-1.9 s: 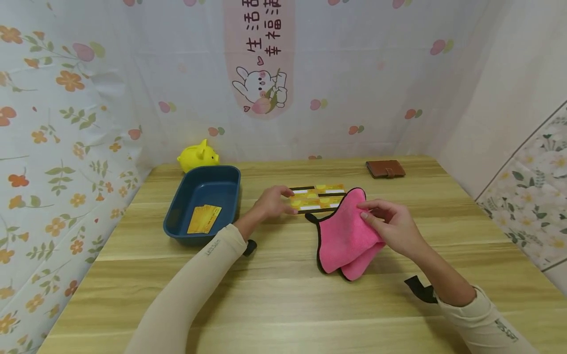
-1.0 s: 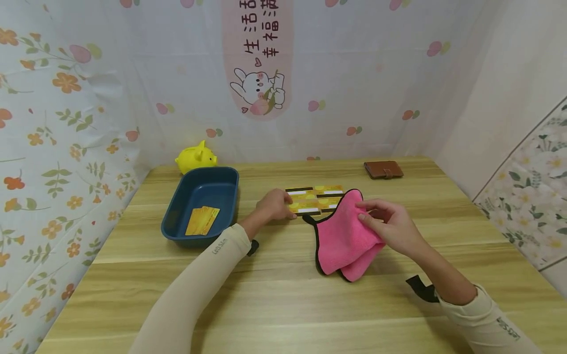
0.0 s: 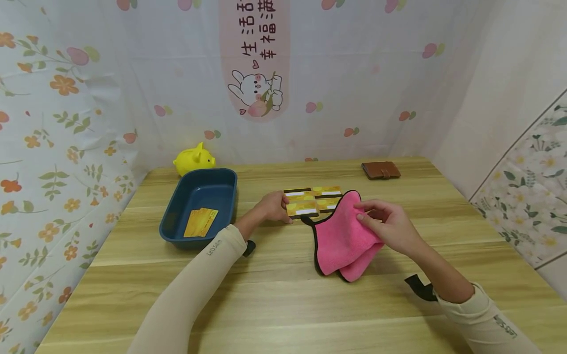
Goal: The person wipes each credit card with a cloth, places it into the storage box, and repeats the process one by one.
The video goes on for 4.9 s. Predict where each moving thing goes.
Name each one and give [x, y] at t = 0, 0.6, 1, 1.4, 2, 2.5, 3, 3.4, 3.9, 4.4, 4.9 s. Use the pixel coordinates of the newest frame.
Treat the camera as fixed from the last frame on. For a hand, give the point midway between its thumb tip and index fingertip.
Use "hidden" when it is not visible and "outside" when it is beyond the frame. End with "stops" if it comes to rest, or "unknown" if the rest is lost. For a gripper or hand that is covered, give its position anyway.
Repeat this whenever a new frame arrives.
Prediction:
pink cloth with black trim: [346, 239] [346, 239] [346, 240] [346, 239] [344, 239] [341, 240] [342, 238] [339, 236] [333, 234] [331, 234] [330, 238]
yellow credit card: [302, 208] [296, 205] [295, 205] [297, 206] [296, 207] [298, 202] [302, 208] [305, 212] [311, 212] [314, 208] [316, 209]
left hand: [293, 214] [289, 207] [289, 205] [290, 208] [293, 207] [298, 200] [303, 207] [307, 210] [315, 214] [320, 212] [321, 215]
right hand: [359, 213] [359, 213] [360, 213] [359, 213] [356, 213] [353, 216] [355, 213] [353, 212] [344, 213] [335, 218] [332, 220]

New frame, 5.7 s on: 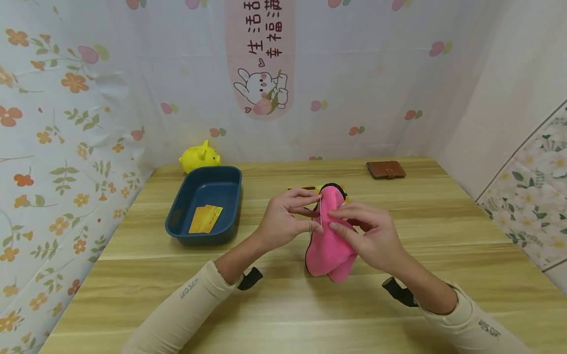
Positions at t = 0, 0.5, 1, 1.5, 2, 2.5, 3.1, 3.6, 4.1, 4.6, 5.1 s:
yellow credit card: [321, 211] [322, 216] [323, 216] [321, 211] [314, 199] [313, 192] [313, 191] [311, 192] [313, 192] [318, 201] [315, 194]
left hand: [326, 212] [329, 221] [329, 222] [322, 217] [312, 205] [305, 194] [305, 194] [302, 198] [304, 198] [309, 209] [307, 202]
right hand: [333, 224] [334, 215] [336, 211] [340, 207] [341, 210] [346, 208] stops

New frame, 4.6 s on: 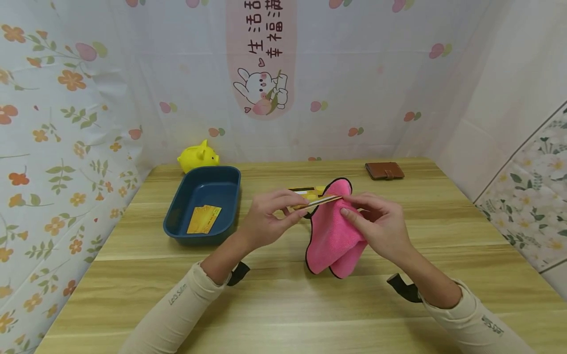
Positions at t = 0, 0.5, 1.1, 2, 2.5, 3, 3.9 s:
yellow credit card: [318, 202] [315, 195] [311, 186] [308, 191] [308, 191] [309, 198] [310, 202]
left hand: [310, 209] [308, 202] [302, 197] [299, 194] [298, 195] [304, 201] [312, 201]
right hand: [346, 208] [347, 208] [346, 206] [345, 207] [347, 205] [344, 204] [332, 216]

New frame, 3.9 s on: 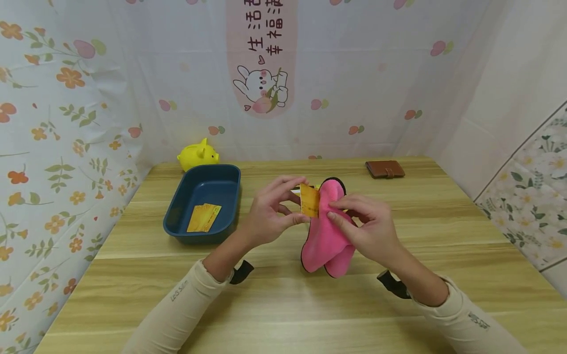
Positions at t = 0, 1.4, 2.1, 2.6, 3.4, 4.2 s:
yellow credit card: [310, 201] [309, 204] [311, 209] [311, 210] [301, 201] [277, 201]
left hand: [312, 200] [316, 207] [318, 209] [317, 214] [301, 206] [272, 208]
right hand: [332, 215] [318, 219] [320, 206] [321, 203] [322, 207] [332, 213]

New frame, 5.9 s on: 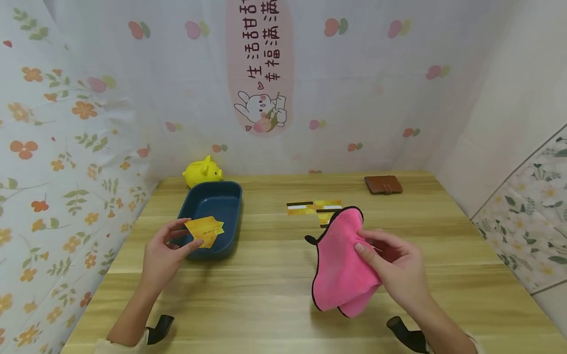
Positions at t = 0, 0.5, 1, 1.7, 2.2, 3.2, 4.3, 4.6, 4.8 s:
pink cloth with black trim: [344, 265] [353, 262] [355, 259] [358, 260] [357, 259] [361, 264] [358, 265] stops
left hand: [196, 231] [208, 233] [278, 239] [311, 227] [323, 223] [326, 223] [323, 227] stops
right hand: [361, 242] [370, 239] [373, 235] [374, 235] [374, 234] [376, 240] [374, 241] stops

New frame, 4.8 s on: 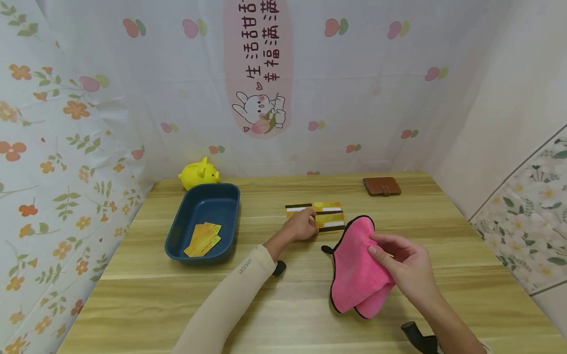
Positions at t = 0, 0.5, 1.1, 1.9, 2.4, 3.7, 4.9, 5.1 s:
pink cloth with black trim: [360, 269] [358, 271] [355, 274] [351, 263] [340, 251] [325, 252] [330, 248] [331, 248]
yellow credit card: [330, 222] [324, 227] [323, 234] [315, 230] [313, 224] [311, 224] [319, 236] [320, 239]
left hand: [321, 226] [317, 222] [316, 230] [307, 232] [306, 224] [316, 225] [324, 240] [324, 241]
right hand: [373, 244] [373, 246] [369, 251] [371, 236] [351, 217] [322, 244] [327, 228] [328, 229]

